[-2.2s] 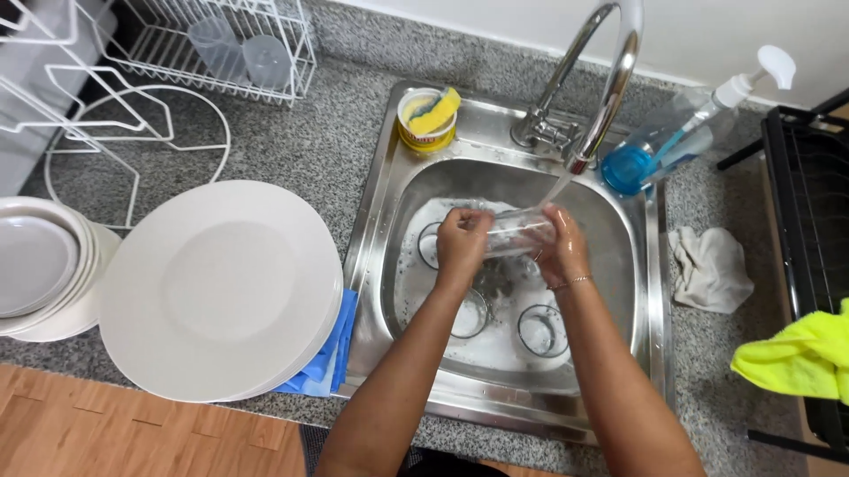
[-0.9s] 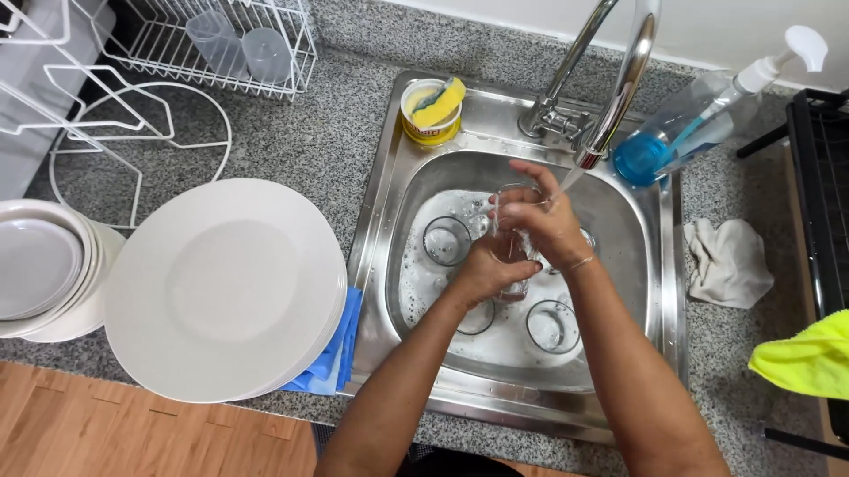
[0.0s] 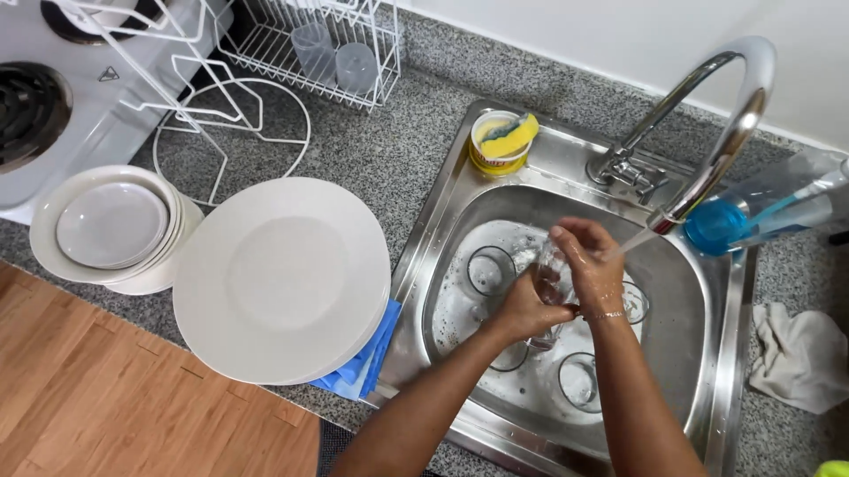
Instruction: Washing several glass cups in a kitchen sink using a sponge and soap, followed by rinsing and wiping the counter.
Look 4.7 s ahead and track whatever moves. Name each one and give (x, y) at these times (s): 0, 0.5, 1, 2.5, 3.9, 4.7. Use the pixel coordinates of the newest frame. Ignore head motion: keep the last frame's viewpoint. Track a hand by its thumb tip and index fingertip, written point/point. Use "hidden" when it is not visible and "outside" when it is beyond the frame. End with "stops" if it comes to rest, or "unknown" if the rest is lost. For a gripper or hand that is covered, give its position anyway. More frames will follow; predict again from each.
tall clear drinking glass: (552, 291) (564, 276) (560, 303) (554, 275) (591, 312) (544, 294)
left hand: (578, 310)/(557, 278) (588, 293)/(562, 263) (599, 291)/(583, 263) (575, 247)/(526, 234) (611, 287)/(589, 275) (563, 269)/(533, 277)
right hand: (552, 231)/(561, 222) (587, 245)/(550, 256) (595, 294)/(573, 303) (560, 308)/(559, 310) (596, 226)/(575, 230) (550, 251)/(535, 253)

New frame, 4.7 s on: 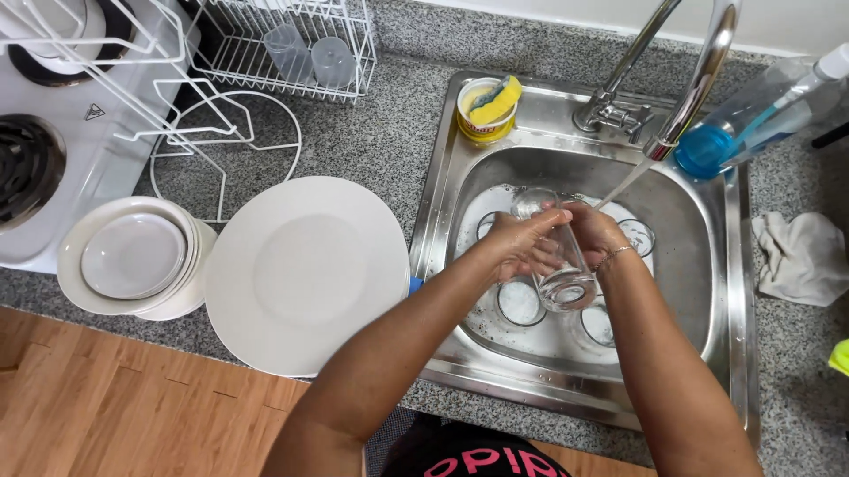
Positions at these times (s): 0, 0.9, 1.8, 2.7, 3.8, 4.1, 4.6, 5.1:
tall clear drinking glass: (553, 249) (353, 76) (361, 68) (370, 84) stops
tall clear drinking glass: (634, 240) (627, 236) (653, 258) (573, 231) (580, 231) (587, 240) (572, 247) (564, 228)
left hand: (572, 215)/(543, 231) (392, 71)/(348, 54) (418, 70)/(344, 86) (600, 228)/(603, 241) (616, 253)/(604, 256) (626, 251)/(612, 252) (604, 243)/(592, 251) (564, 193)/(563, 222)
right hand: (554, 205)/(539, 209) (644, 246)/(654, 238) (656, 259)/(671, 264) (567, 165)/(558, 170) (580, 157)/(590, 184) (593, 164)/(602, 189) (585, 159)/(591, 195) (566, 228)/(566, 216)

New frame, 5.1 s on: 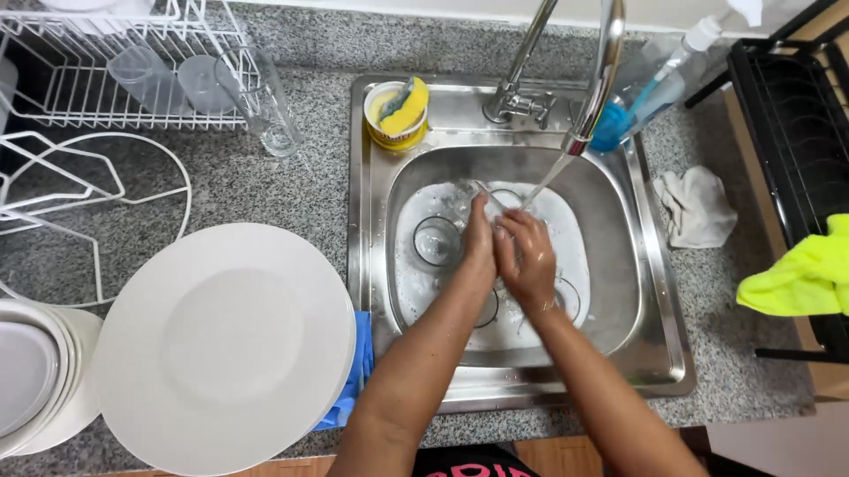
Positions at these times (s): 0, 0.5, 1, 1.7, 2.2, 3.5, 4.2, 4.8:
left hand: (489, 192)/(493, 217) (485, 188)/(498, 209) (468, 213)/(485, 219) (527, 261)/(505, 237) (482, 235)/(505, 246) (535, 264)/(517, 254) (475, 193)/(483, 212) (509, 188)/(508, 210)
right hand: (500, 231)/(498, 218) (481, 190)/(491, 174) (479, 219)/(516, 227) (516, 198)/(490, 203) (496, 187)/(512, 158) (490, 168)/(502, 197) (508, 227)/(498, 210) (485, 171)/(478, 168)

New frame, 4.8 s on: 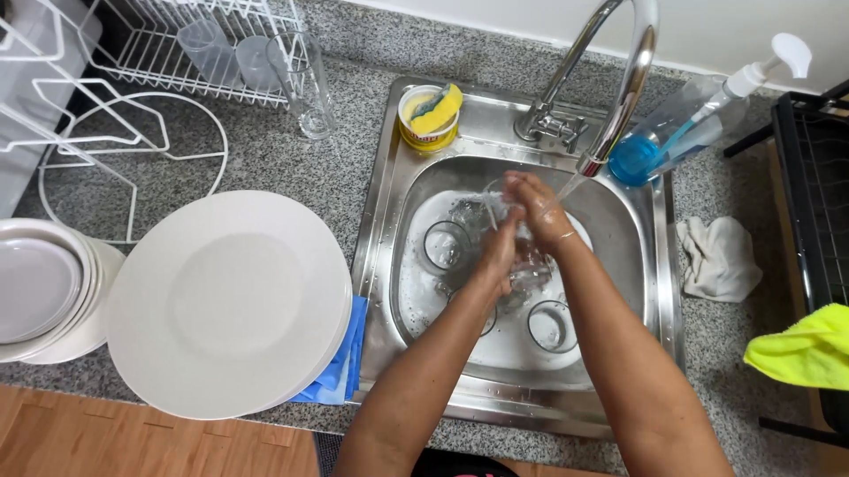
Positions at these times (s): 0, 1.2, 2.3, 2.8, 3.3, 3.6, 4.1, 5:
tall clear drinking glass: (517, 238) (523, 236) (503, 227) (508, 244) (506, 240) (528, 238) (520, 261) (514, 249)
left hand: (525, 201)/(522, 225) (544, 260)/(526, 222) (507, 192)/(519, 214) (524, 292)/(496, 264) (474, 226)/(485, 239) (529, 257)/(510, 230) (528, 288)/(538, 274) (502, 214)/(521, 237)
right hand: (505, 181)/(499, 178) (502, 236)/(542, 194) (515, 210)/(505, 204) (491, 202)/(515, 184) (497, 236)/(537, 201) (561, 209)/(531, 218) (526, 175)/(528, 214) (543, 238)/(520, 253)

